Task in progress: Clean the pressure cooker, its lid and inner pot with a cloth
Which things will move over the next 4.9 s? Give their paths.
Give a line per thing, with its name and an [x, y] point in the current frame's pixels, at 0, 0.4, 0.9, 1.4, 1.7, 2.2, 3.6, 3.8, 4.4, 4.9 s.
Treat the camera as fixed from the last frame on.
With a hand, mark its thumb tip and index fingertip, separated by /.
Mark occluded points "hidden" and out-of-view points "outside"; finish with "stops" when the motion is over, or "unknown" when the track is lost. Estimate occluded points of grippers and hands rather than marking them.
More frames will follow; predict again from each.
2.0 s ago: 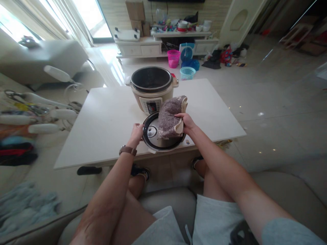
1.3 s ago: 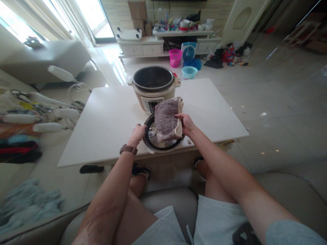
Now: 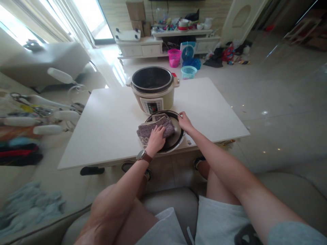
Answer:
purple-grey cloth: [155, 128] [155, 126] [160, 125] [160, 133] [152, 121] [159, 128] [164, 122] [162, 121] [162, 125] [159, 126]
left hand: [163, 138]/[167, 130] [160, 137]/[164, 123] [168, 131]/[171, 122] [156, 142]/[166, 140] [150, 123]/[153, 116] [161, 142]/[170, 129] [167, 123]/[163, 114] [163, 122]/[157, 111] [162, 138]/[172, 125] [162, 137]/[172, 124]

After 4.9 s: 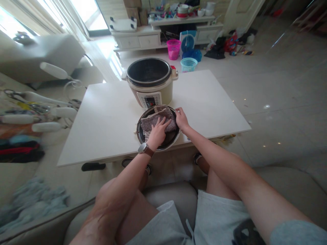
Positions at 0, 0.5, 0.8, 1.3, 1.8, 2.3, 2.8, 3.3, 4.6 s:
purple-grey cloth: [158, 121] [156, 120] [160, 124] [151, 120] [158, 123] [153, 125] [161, 125] [155, 130] [154, 122]
left hand: [161, 133]/[171, 119] [161, 131]/[167, 117] [161, 137]/[173, 130] [146, 123]/[154, 115] [160, 133]/[171, 123] [158, 135]/[161, 124] [160, 134]/[169, 124] [153, 137]/[161, 140] [156, 133]/[164, 123]

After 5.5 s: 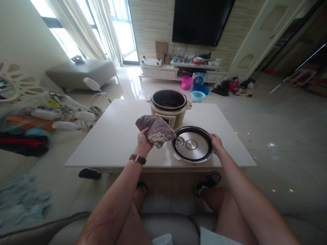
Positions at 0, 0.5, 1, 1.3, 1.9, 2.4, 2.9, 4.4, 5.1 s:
purple-grey cloth: [156, 129] [152, 128] [153, 128] [149, 127] [143, 126] [143, 125] [140, 125] [144, 125] [145, 123]
round pressure cooker lid: [193, 144] [202, 137] [212, 130] stops
black-lined inner pot: [169, 100] [169, 100] [169, 100] [169, 100] [169, 100] [170, 98] [179, 90] [178, 146] [179, 145]
left hand: [150, 128]/[153, 123] [146, 127]/[149, 123] [146, 128]/[148, 122] [143, 127]/[145, 122] [137, 125]/[137, 120] [136, 125]/[137, 120] [132, 125]/[133, 120] [138, 124]/[140, 117] [141, 120]/[141, 118]

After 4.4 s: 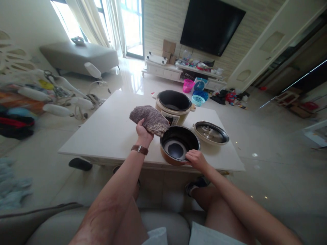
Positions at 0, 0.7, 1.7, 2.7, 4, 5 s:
purple-grey cloth: [150, 120] [152, 118] [175, 140] [189, 146] [192, 150] [181, 149]
left hand: [145, 118]/[147, 112] [149, 115]/[149, 113] [179, 149]/[186, 142] [189, 154]/[195, 149] [187, 157]/[196, 155] [178, 151]/[187, 149]
right hand: [181, 161]/[188, 161] [192, 146]/[193, 142] [190, 138]/[188, 135] [194, 137]/[191, 133] [198, 140]/[194, 135] [199, 141]/[193, 133]

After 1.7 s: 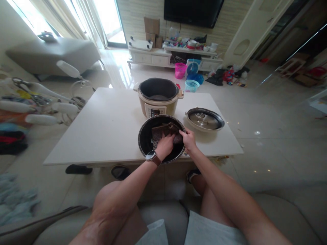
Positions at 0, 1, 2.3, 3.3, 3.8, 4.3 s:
purple-grey cloth: [165, 133] [179, 138] [182, 142] [172, 142] [165, 134] [163, 141]
black-lined inner pot: [162, 138] [165, 137] [170, 135] [170, 137] [165, 138] [166, 136]
left hand: [170, 142]/[178, 134] [179, 147]/[185, 141] [178, 150]/[188, 147] [169, 144]/[178, 141] [170, 141]/[178, 129] [165, 150]/[171, 150]
right hand: [178, 130]/[177, 127] [182, 128]/[180, 124] [188, 130]/[184, 125] [189, 132]/[182, 123] [184, 132]/[178, 125] [184, 130]/[180, 126]

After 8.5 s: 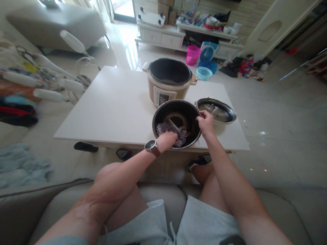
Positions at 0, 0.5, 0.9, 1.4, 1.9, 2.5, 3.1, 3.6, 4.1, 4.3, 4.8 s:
purple-grey cloth: [172, 132] [177, 130] [177, 123] [171, 129] [174, 130] [185, 134] [176, 134] [186, 130] [174, 132] [175, 132] [184, 126]
left hand: [173, 140]/[176, 141] [172, 130]/[180, 125] [179, 132]/[190, 122] [173, 138]/[174, 140] [173, 139]/[178, 140] [174, 137]/[186, 139] [172, 137]/[180, 138] [179, 136]/[190, 134] [172, 138]/[176, 140] [172, 138]/[177, 139] [177, 134]/[187, 126]
right hand: [196, 118]/[195, 115] [196, 118]/[192, 116] [194, 118]/[190, 116] [198, 119]/[198, 118] [199, 120]/[195, 112] [198, 119]/[197, 115] [195, 119]/[191, 113] [193, 117]/[188, 118] [195, 119]/[192, 114] [195, 119]/[192, 116] [191, 121]/[188, 121]

